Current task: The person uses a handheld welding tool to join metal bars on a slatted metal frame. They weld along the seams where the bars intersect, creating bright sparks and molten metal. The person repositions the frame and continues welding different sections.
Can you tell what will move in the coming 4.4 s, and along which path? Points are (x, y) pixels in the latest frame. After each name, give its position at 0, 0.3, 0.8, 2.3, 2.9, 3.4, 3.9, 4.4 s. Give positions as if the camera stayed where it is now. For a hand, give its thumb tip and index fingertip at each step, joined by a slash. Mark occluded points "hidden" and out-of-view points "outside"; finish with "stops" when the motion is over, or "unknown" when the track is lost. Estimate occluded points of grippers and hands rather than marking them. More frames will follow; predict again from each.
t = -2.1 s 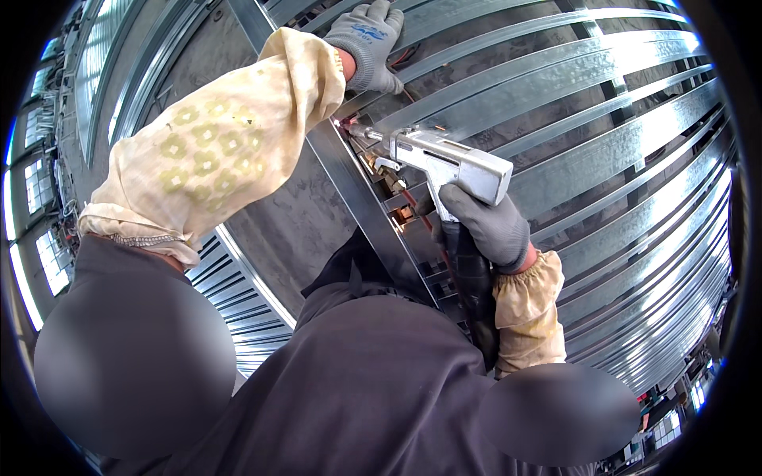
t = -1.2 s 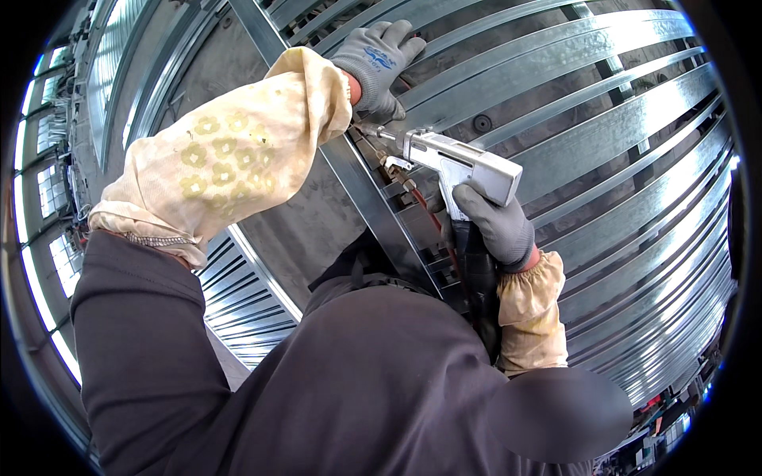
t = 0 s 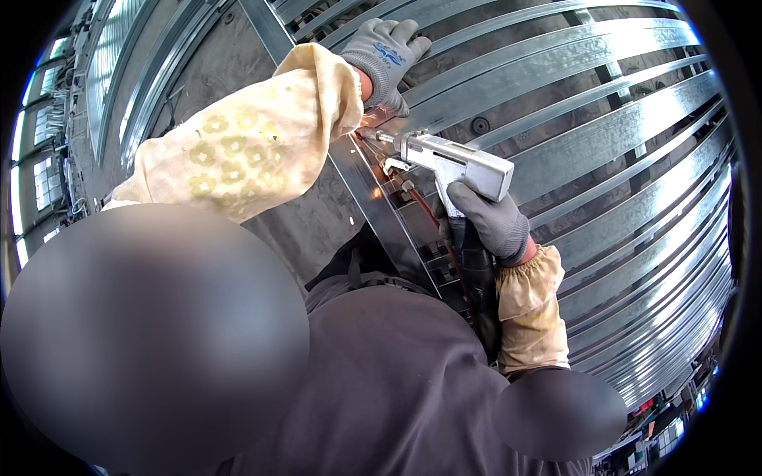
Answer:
silver handheld laser welding gun with black cable: (450, 161) (450, 163) (451, 170) (468, 208) (480, 203) (451, 152) stops
left hand: (399, 104)/(423, 37) (400, 104)/(423, 38) (401, 106)/(422, 38) (398, 105)/(417, 43) (433, 272)/(434, 259) (473, 257)/(481, 260) (473, 257)/(479, 265) (470, 258)/(481, 258)
right hand: (450, 187)/(438, 167) (451, 192)/(438, 170) (453, 197)/(440, 191) (469, 234)/(456, 232) (484, 234)/(474, 210) (456, 176)/(442, 184) (450, 181)/(437, 187) (445, 182)/(437, 189)

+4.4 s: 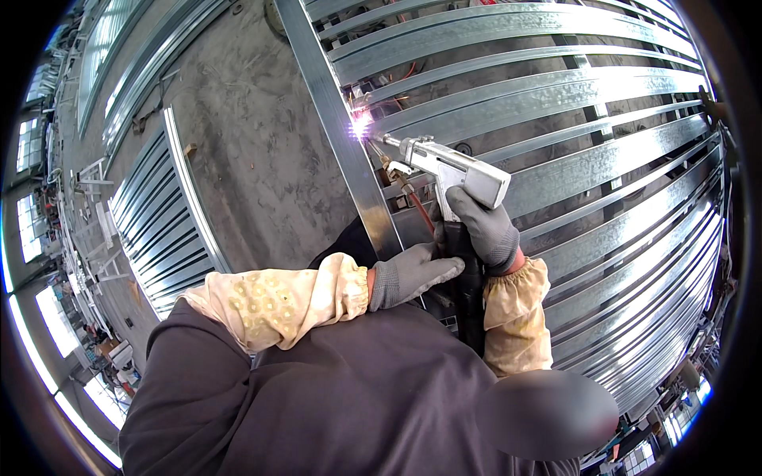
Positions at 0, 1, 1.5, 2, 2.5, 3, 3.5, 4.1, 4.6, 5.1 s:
silver handheld laser welding gun with black cable: (451, 167) (452, 174) (453, 181) (455, 188) (456, 195) (458, 203) (459, 209) (464, 216) stops
left hand: (460, 264)/(467, 266) (461, 272)/(467, 271) (460, 277)/(466, 273) (459, 284)/(464, 285) (465, 286)/(467, 288) (462, 293)/(465, 295) (463, 300)/(468, 298) (466, 310)/(470, 294) (465, 312)/(470, 297) (463, 311)/(468, 301)
right hand: (449, 191)/(438, 196) (450, 198)/(438, 207) (450, 206)/(441, 214) (451, 216)/(440, 211) (451, 220)/(441, 224) (453, 231)/(444, 228) (455, 237)/(444, 240) (459, 247)/(448, 238) (458, 250)/(450, 230) (460, 252)/(451, 242)

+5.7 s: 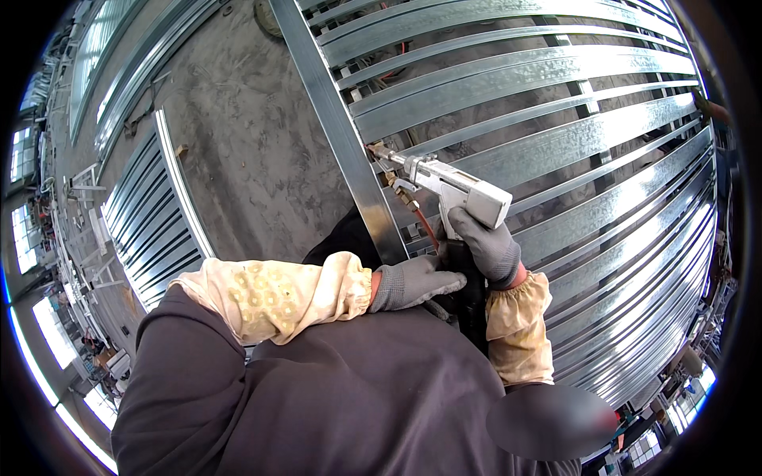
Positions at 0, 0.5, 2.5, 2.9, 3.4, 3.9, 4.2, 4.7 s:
silver handheld laser welding gun with black cable: (455, 187) (456, 188) (443, 123) (444, 127) (443, 131) (445, 138) (446, 143) (447, 149)
left hand: (462, 281)/(466, 271) (465, 281)/(467, 271) (480, 221)/(481, 232) (477, 225)/(477, 233) (479, 231)/(472, 241) (477, 241)/(474, 250) (475, 247)/(475, 252) (473, 254)/(476, 255)
right hand: (452, 212)/(442, 202) (454, 213)/(444, 208) (448, 141)/(436, 156) (445, 155)/(438, 154) (448, 152)/(438, 164) (448, 164)/(440, 175) (450, 167)/(441, 178) (445, 185)/(438, 183)

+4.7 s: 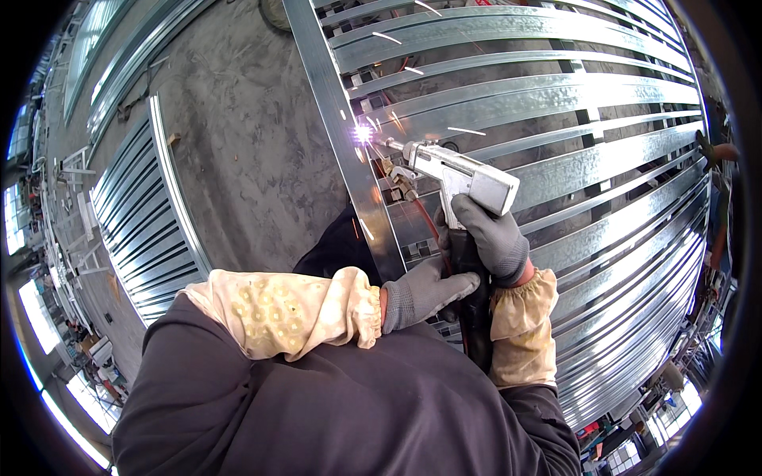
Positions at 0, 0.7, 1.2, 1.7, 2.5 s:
silver handheld laser welding gun with black cable: (456, 174) (457, 182) (458, 189) (458, 195) (459, 207)
left hand: (473, 281)/(475, 280) (474, 287)/(471, 291) (476, 291)/(473, 296) (475, 297)/(474, 296) (472, 310)/(469, 309)
right hand: (453, 212)/(445, 208) (453, 229)/(446, 216) (453, 231)/(448, 223) (457, 230)/(448, 228) (457, 241)/(449, 236)

